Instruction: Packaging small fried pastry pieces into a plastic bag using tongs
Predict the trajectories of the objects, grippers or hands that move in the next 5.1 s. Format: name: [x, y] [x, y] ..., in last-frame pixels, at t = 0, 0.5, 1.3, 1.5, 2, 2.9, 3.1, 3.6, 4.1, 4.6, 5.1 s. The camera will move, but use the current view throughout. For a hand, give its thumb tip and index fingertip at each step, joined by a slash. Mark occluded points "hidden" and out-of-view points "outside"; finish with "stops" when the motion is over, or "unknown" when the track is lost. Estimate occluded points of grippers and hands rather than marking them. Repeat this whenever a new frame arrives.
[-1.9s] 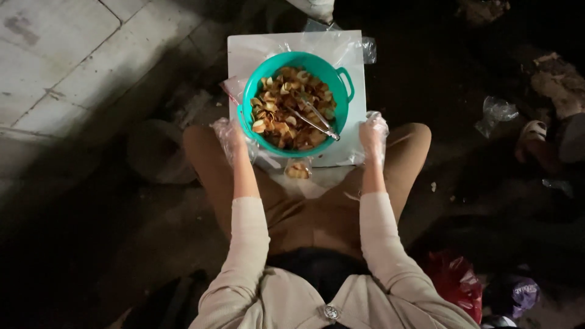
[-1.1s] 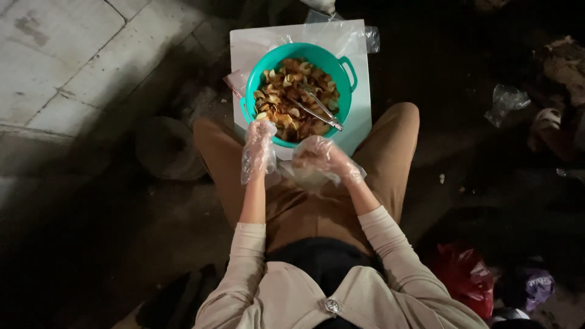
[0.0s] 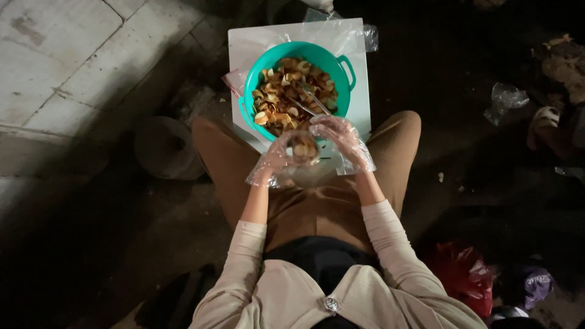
small clear bag filled with pastries: [303, 149] [306, 159] [294, 141] stops
long clear plastic bag: hidden hidden hidden hidden hidden [319, 49] [323, 50] [335, 44] [313, 75] [314, 77] [311, 83]
left hand: [308, 162]/[305, 136] [305, 169]/[301, 139] [297, 98]/[296, 88] [306, 81]/[301, 66] [302, 61]/[302, 42] [305, 68]/[305, 48] [303, 61]/[303, 50] [302, 48]/[299, 45] [289, 65]/[284, 62] [284, 81]/[275, 74] [278, 79]/[271, 69]
right hand: [312, 126]/[310, 120] [325, 123]/[324, 120] [333, 81]/[335, 76] [354, 46]/[356, 42] [343, 68]/[343, 58] [335, 58]/[327, 52] [342, 48]/[339, 44] [377, 36]/[386, 31] [350, 71]/[349, 64] [365, 71]/[359, 69] [348, 78]/[350, 83]

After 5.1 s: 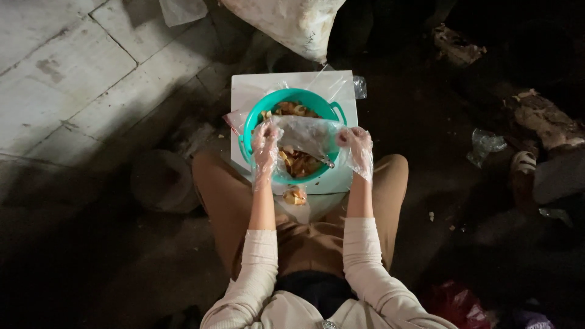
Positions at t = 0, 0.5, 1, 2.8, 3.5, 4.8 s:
left hand: [277, 129]/[271, 120] [275, 130]/[274, 123] [275, 130]/[269, 123] [258, 132]/[264, 126] [289, 130]/[287, 131] [303, 134]/[281, 118]
right hand: [340, 130]/[342, 133] [340, 134]/[340, 136] [340, 125]/[338, 124] [347, 125]/[338, 136] [310, 133]/[310, 137] [323, 123]/[330, 118]

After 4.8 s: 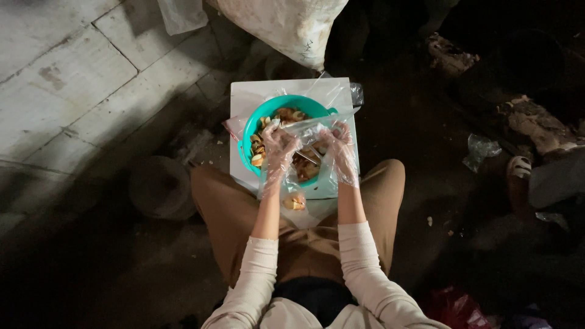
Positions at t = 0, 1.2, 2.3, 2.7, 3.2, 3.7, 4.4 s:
long clear plastic bag: [313, 131] [295, 136] [297, 137] [298, 133] [297, 124] [297, 121] [308, 144]
left hand: [301, 138]/[279, 122] [298, 138]/[274, 121] [292, 138]/[286, 134] [289, 133]/[280, 124] [301, 146]/[285, 129] [296, 131]/[277, 121] [308, 142]/[300, 141]
right hand: [320, 128]/[327, 123] [318, 132]/[318, 131] [311, 134]/[314, 134] [303, 142]/[314, 132] [318, 135]/[318, 137] [316, 135]/[321, 131] [322, 146]/[322, 144]

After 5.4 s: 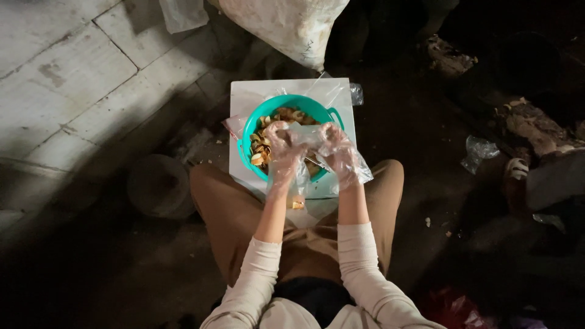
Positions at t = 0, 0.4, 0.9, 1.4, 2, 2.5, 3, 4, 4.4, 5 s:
long clear plastic bag: [306, 136] [300, 132] [314, 127] [309, 123] [301, 123] [304, 122] [306, 124] [312, 130] [303, 127] [313, 134]
left hand: [313, 143]/[285, 122] [292, 138]/[283, 132] [305, 141]/[292, 133] [299, 142]/[290, 131] [290, 137]/[286, 138] [292, 138]/[287, 133] [298, 135]/[292, 131] [310, 138]/[299, 132] [289, 144]/[284, 140] [301, 159]/[299, 136]
right hand: [309, 152]/[318, 126] [300, 144]/[314, 125] [335, 138]/[340, 125] [332, 135]/[334, 133] [324, 131]/[328, 134] [320, 131]/[324, 129] [317, 128]/[321, 129] [308, 153]/[322, 137] [320, 132]/[331, 127] [326, 132]/[326, 129]

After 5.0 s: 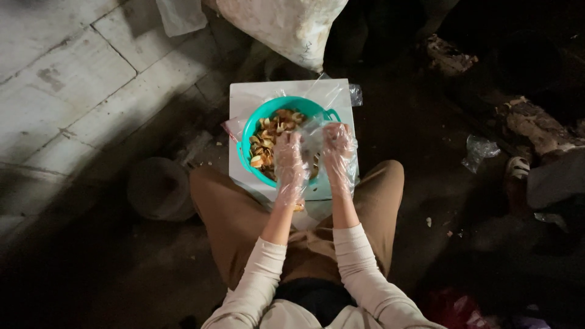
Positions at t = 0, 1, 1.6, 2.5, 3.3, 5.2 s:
long clear plastic bag: [313, 134] [310, 147] [306, 145] [271, 149] [277, 150] [272, 154]
metal tongs: hidden hidden hidden [310, 149] [302, 138] [319, 154]
left hand: [300, 159]/[298, 136] [302, 143]/[299, 141] [301, 140]/[296, 137] [264, 149]/[271, 145] [283, 151]/[280, 144] [278, 163]/[268, 152]
right hand: [325, 132]/[325, 129] [313, 142]/[319, 127] [309, 149]/[312, 146] [309, 154]/[315, 139] [302, 152]/[309, 139] [335, 168]/[335, 153]

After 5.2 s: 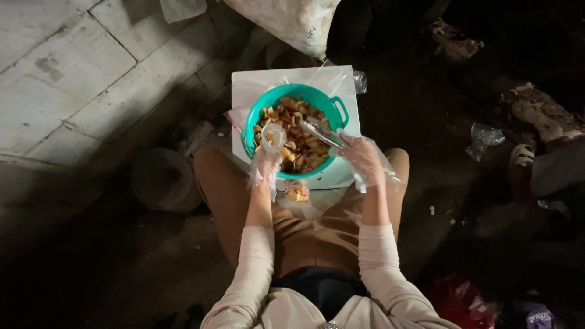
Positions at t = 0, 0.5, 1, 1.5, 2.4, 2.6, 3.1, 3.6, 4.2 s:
long clear plastic bag: [273, 138] [273, 137] [273, 137] [274, 137] [278, 136] [278, 136] [279, 135] [287, 142] [275, 141]
metal tongs: [322, 134] [311, 144] [310, 140] [323, 129] [320, 141] [322, 135] [322, 127] [311, 145] [330, 129]
left hand: [280, 148]/[270, 136] [260, 137]/[270, 140] [290, 150]/[271, 135] [273, 145]/[272, 140] [269, 141]/[269, 141] [272, 142]/[268, 142] [264, 143]/[276, 141] [290, 145]/[281, 128] [282, 147]/[273, 136]
right hand: [337, 151]/[338, 135] [313, 156]/[315, 138] [313, 153]/[319, 145] [339, 146]/[333, 144] [325, 154]/[334, 145] [324, 150]/[330, 141] [339, 142]/[340, 135] [332, 157]/[327, 146] [338, 148]/[340, 137]

